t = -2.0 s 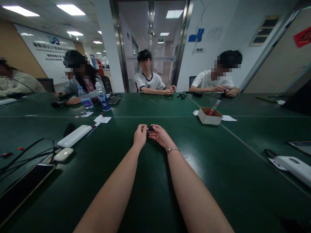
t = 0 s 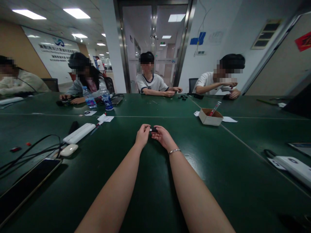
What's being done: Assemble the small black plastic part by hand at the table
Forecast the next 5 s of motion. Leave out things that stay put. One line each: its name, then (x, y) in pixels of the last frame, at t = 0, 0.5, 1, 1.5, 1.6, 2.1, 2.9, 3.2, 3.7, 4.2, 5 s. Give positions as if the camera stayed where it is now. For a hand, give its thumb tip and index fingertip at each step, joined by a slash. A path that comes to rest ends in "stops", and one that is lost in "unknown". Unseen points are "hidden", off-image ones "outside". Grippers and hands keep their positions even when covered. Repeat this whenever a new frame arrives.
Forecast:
right hand: (156, 129)/(155, 127) (156, 130)/(155, 128) (156, 130)/(156, 128) (156, 130)/(156, 128) (157, 130)/(156, 128) (157, 130)/(156, 128) (156, 130)/(156, 128) (156, 130)/(156, 128) (156, 129)/(155, 128) (156, 130)/(155, 127) (149, 136)/(150, 133)

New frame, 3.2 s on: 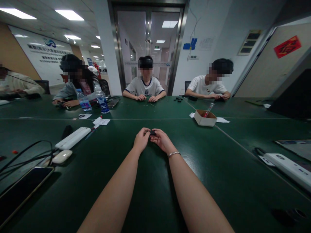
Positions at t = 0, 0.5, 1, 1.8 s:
right hand: (154, 132)/(153, 130) (153, 132)/(153, 130) (154, 132)/(153, 130) (146, 139)/(148, 135)

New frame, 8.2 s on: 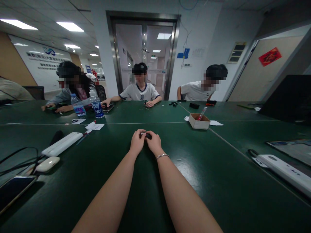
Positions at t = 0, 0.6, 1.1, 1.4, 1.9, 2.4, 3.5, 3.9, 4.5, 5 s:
left hand: (144, 134)/(145, 131) (142, 130)/(140, 129) (144, 131)/(145, 131) (145, 133)/(146, 131) (147, 133)/(147, 135) (146, 133)/(146, 136) (141, 129)/(144, 139) (146, 132)/(147, 134) (143, 131)/(145, 131) (143, 132)/(145, 131)
right hand: (146, 137)/(144, 133) (147, 135)/(145, 130) (149, 133)/(148, 129) (150, 132)/(150, 129) (150, 133)/(149, 130) (150, 133)/(149, 131) (148, 133)/(148, 131) stops

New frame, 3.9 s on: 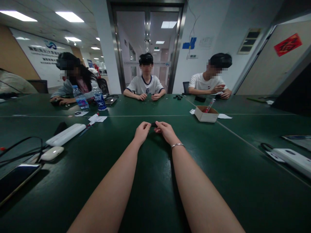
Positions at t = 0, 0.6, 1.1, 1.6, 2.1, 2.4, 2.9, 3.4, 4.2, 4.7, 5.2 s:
right hand: (154, 122)/(155, 126) (154, 122)/(155, 125) (152, 123)/(154, 125) (153, 125)/(153, 124) (153, 125)/(153, 124) (153, 125)/(153, 124) (152, 125)/(152, 124) (152, 125)/(152, 124) (154, 128)/(153, 124) (153, 125)/(155, 121) (154, 126)/(157, 120)

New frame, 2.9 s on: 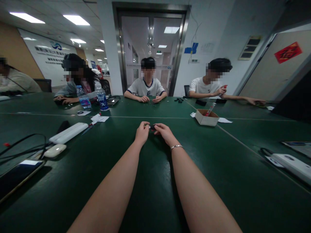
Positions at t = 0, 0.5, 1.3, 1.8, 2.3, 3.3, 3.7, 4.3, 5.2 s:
right hand: (153, 127)/(153, 126) (154, 127)/(153, 126) (155, 130)/(154, 126) (154, 127)/(156, 123) (156, 128)/(158, 122) (154, 129)/(154, 120) (154, 127)/(153, 124) stops

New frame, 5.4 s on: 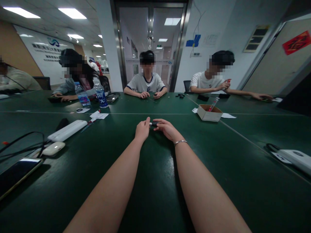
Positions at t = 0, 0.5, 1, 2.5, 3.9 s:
left hand: (149, 118)/(150, 126) (150, 122)/(151, 121) (152, 122)/(151, 126) (149, 124)/(151, 120) (154, 127)/(153, 127)

